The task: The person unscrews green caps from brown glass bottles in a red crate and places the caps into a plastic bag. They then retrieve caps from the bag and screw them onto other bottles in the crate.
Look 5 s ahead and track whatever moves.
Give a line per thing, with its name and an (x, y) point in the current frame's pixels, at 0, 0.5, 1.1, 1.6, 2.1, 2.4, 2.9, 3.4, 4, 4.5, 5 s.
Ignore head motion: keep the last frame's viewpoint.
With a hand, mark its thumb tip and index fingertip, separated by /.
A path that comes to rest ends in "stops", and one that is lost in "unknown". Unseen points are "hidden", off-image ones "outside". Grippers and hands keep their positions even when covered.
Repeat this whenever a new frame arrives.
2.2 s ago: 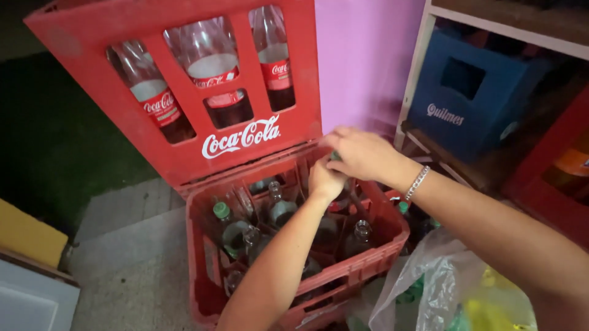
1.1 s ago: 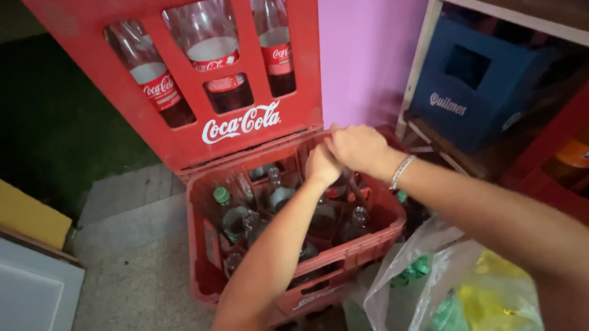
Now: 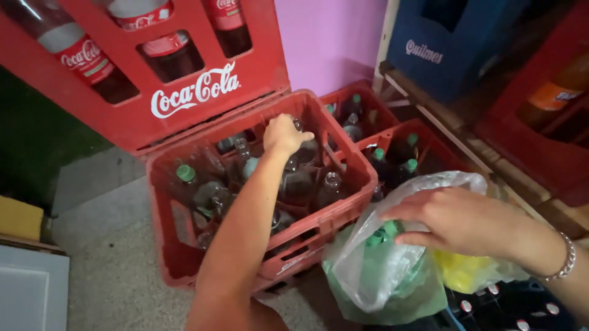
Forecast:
empty glass bottle with green label: (203, 192) (203, 192) (200, 198) (188, 178) (186, 184) (184, 183) (197, 198) (193, 197) (187, 194) stops
green bottle cap: (185, 173) (185, 173) hidden hidden hidden (157, 144) (162, 148) (165, 153) (148, 150) (154, 141) (168, 160)
clear plastic bag of green caps: (391, 257) (382, 264) (344, 212) stops
left hand: (313, 135)/(296, 131) (303, 136)/(291, 133) (199, 170)/(182, 162) (171, 124)/(150, 125) (141, 133)/(137, 129) (143, 132)/(135, 129) (163, 148)/(164, 159) (158, 172)/(143, 166) (176, 145)/(136, 130) (173, 145)/(137, 126) (172, 162)/(150, 147)
right hand: (398, 247)/(381, 220) (403, 238)/(379, 209) (191, 168)/(195, 162) (158, 185)/(159, 156) (145, 182)/(152, 152) (144, 178)/(154, 150) (167, 178)/(170, 164) (149, 173)/(154, 162) (146, 165)/(151, 158) (151, 158)/(154, 158) (151, 183)/(157, 171)

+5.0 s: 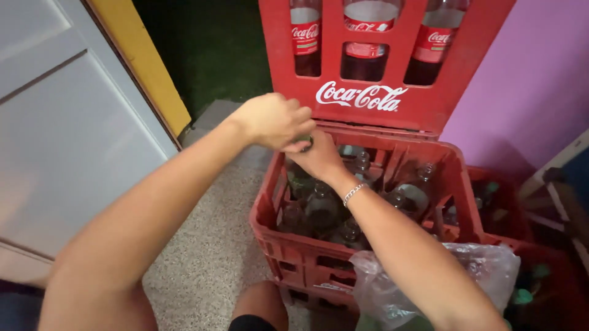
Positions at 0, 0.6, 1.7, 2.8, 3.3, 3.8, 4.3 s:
empty glass bottle with green label: (301, 175) (303, 172) (303, 171) (312, 165) (306, 171) stops
green bottle cap: (306, 140) (315, 134) (310, 131) (221, 9) (291, 189) (298, 194) (301, 191)
left hand: (309, 143)/(302, 123) (313, 143)/(306, 120) (309, 140)/(311, 118) (268, 66)/(261, 72) (308, 191)/(294, 194) (313, 196)/(295, 195) (310, 200)/(297, 187)
right hand: (284, 149)/(292, 143) (297, 146)/(300, 141) (293, 148)/(300, 143) (298, 139)/(303, 134) (297, 158)/(309, 148) (302, 168)/(312, 154) (333, 152)/(334, 137)

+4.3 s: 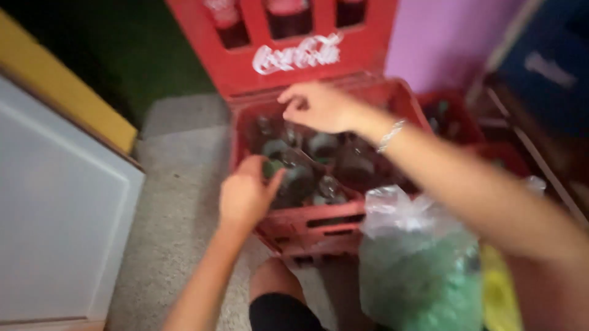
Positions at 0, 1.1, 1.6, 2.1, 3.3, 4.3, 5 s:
clear plastic bag of green caps: (419, 267) (430, 291) (426, 303) (445, 301) (492, 314) (304, 59) outside
left hand: (282, 175)/(266, 166) (420, 303)/(425, 285) (408, 279)/(418, 263) (414, 308)/(419, 243) outside unknown
right hand: (289, 121)/(285, 107) outside outside outside outside unknown

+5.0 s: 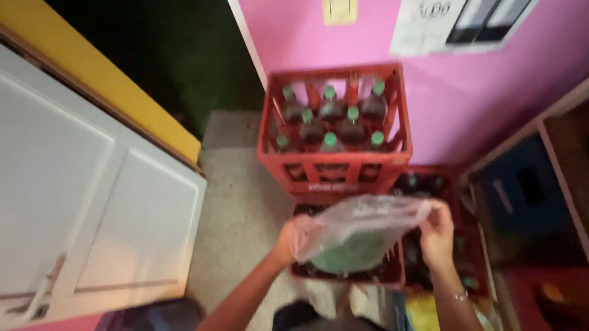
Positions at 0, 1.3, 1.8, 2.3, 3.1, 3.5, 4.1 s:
clear plastic bag of green caps: (357, 237) (306, 245) stops
empty Coca-Cola bottle: (373, 158) (376, 158) (375, 167) (375, 166) (355, 143) (321, 131) (270, 168)
left hand: (322, 236)/(313, 236) (325, 150)/(326, 147) (381, 148)/(380, 145) (383, 144)/(380, 145) (377, 111)/(378, 94) (307, 178)/(308, 162) (317, 200)/(316, 194)
right hand: (420, 220)/(423, 210) (366, 141)/(378, 142) (381, 128)/(386, 123) (376, 130)/(380, 124) (341, 94)/(357, 87) (274, 170)/(260, 166) (302, 167)/(320, 139)

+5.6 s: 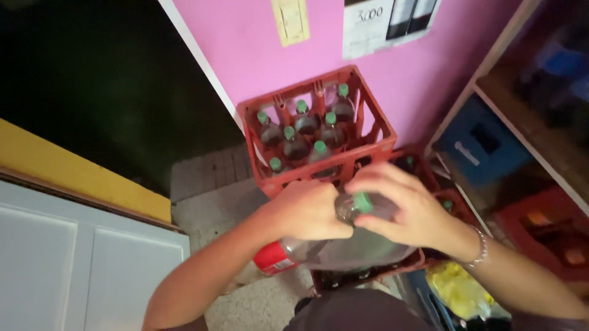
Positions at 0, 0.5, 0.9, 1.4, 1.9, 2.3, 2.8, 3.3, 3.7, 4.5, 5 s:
empty Coca-Cola bottle: (283, 252) (283, 255) (287, 252) (297, 251) (310, 189) (341, 99) (360, 115) (361, 138) (361, 145) (350, 136) (350, 136)
green bottle cap: (363, 202) (369, 213) (368, 218) (378, 221) (526, 225) (529, 236) (441, 266) hidden hidden hidden hidden
empty Coca-Cola bottle: (321, 163) (321, 163) (321, 163) (321, 163) (321, 163) (321, 163) (321, 163) (321, 163) (321, 163) (313, 124) (282, 98)
green bottle cap: (319, 147) (319, 147) (319, 147) (319, 147) (319, 147) (319, 147) (319, 147) (319, 147) (319, 147) (307, 92) hidden
left hand: (359, 242)/(329, 225) (358, 251)/(332, 231) (356, 254)/(331, 234) (368, 259)/(341, 236) (339, 172)/(332, 173) (358, 43)/(342, 49) (369, 80)/(368, 85) (380, 128)/(367, 123) (359, 141)/(357, 137) (319, 152)/(319, 146) (293, 141)/(243, 92)
right hand: (354, 220)/(349, 202) (362, 224)/(354, 202) (373, 228)/(359, 223) (368, 237)/(362, 213) (519, 238)/(530, 208) (514, 245)/(526, 224) (439, 270)/(434, 242) (356, 247)/(341, 229) (341, 147)/(331, 141) (303, 110)/(308, 100) (334, 34)/(350, 41)

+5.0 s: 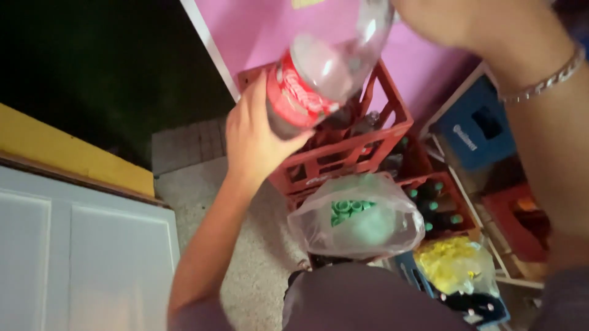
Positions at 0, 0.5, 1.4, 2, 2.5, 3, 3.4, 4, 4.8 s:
clear plastic bag of green caps: (357, 219) (357, 219) (357, 219) (344, 201) (349, 199) (348, 202) (351, 202) (350, 214) (380, 206)
empty Coca-Cola bottle: (308, 87) (301, 219) (285, 219) (266, 96) (323, 109) (320, 107) (330, 147) stops
left hand: (313, 137)/(261, 77) (271, 255)/(287, 203) (249, 254)/(280, 209) (303, 141)/(274, 109) (334, 142)/(308, 112) (333, 143)/(314, 125) (311, 146)/(306, 131) (301, 196)/(298, 202) (312, 198)/(306, 194)
right hand: (380, 13)/(396, 23) (380, 132)/(361, 108) (455, 144)/(451, 119) (348, 200)/(343, 180) (383, 223)/(383, 226) (386, 230)/(383, 235) (395, 230)/(387, 234) (369, 186)/(375, 181) (421, 180)/(420, 161)

